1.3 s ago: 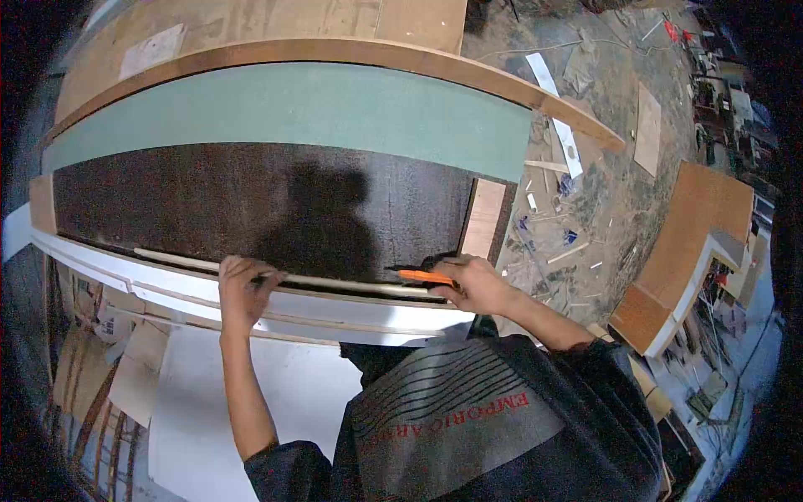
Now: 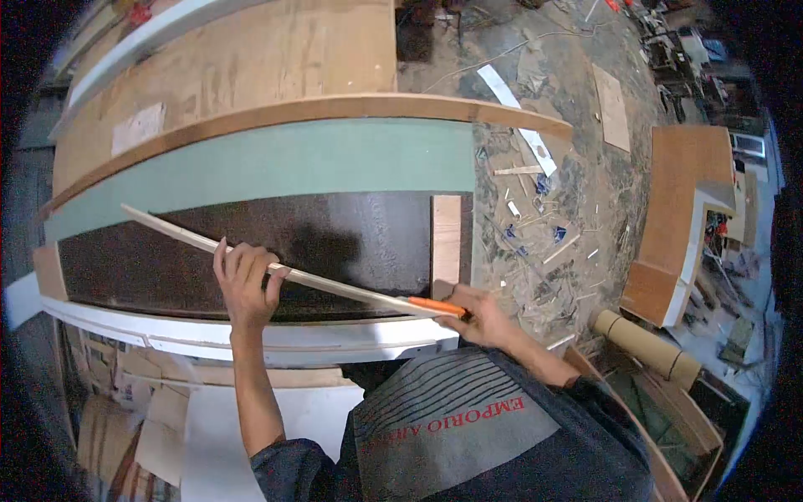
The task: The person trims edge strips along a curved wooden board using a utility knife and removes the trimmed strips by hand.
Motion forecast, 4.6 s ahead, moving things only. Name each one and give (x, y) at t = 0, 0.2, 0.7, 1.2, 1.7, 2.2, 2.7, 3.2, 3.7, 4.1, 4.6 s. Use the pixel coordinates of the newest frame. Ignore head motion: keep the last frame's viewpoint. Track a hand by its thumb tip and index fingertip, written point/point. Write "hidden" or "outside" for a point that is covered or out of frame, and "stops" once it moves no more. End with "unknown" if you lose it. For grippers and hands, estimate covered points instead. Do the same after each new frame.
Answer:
thin pale wooden strip: (289, 272) (303, 257) (394, 203) (425, 172) (397, 178) (361, 195) (264, 244) (250, 229) (297, 250) stops
orange utility knife: (435, 306) (452, 324) (459, 352) (438, 304) (524, 293) (531, 147) (391, 114) (358, 179) stops
long brown wooden plank: (307, 108) (307, 108) (307, 108) (307, 108) (307, 108) (307, 108) (307, 108) (217, 122) (225, 113) (316, 125) (484, 199)
left hand: (284, 262)/(270, 261) (313, 249)/(292, 233) (426, 233)/(366, 181) (438, 262)/(436, 251) (413, 266)/(416, 258) (385, 361)/(380, 338) (382, 296)/(361, 296) (374, 271)/(351, 282) (422, 193)/(399, 194) (391, 148)/(397, 136) (390, 176)/(402, 148)
right hand: (441, 321)/(442, 308) (457, 341)/(463, 330) (464, 373)/(472, 368) (430, 331)/(445, 327) (536, 309)/(537, 298) (519, 170)/(533, 142) (417, 120)/(407, 101) (453, 116)/(437, 86) (516, 115)/(490, 90) (598, 167)/(586, 138) (642, 251)/(652, 237)

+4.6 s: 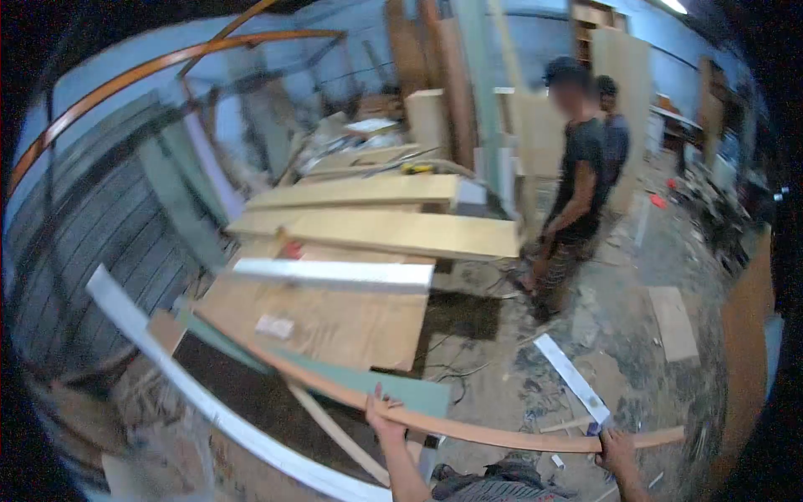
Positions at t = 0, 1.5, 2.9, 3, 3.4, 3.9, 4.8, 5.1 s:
long brown wooden plank: (433, 424) (595, 272) hidden hidden hidden outside stops
left hand: (366, 394)/(378, 386) (554, 494)/(549, 483) unknown
right hand: (598, 455)/(605, 440) outside/(599, 468) outside outside outside outside outside (466, 494)/(471, 489)

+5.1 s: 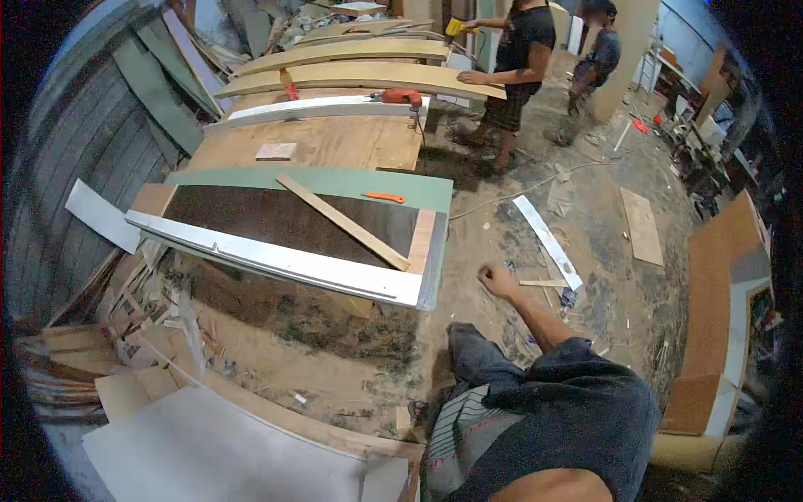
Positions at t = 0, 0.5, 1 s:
orange utility knife: (385, 197) (379, 196) (401, 178)
left hand: (301, 458)/(291, 461) (390, 251)/(370, 252) (391, 243)/(365, 239)
right hand: (478, 277)/(481, 274) (393, 202)/(393, 191) (407, 178)/(404, 177)

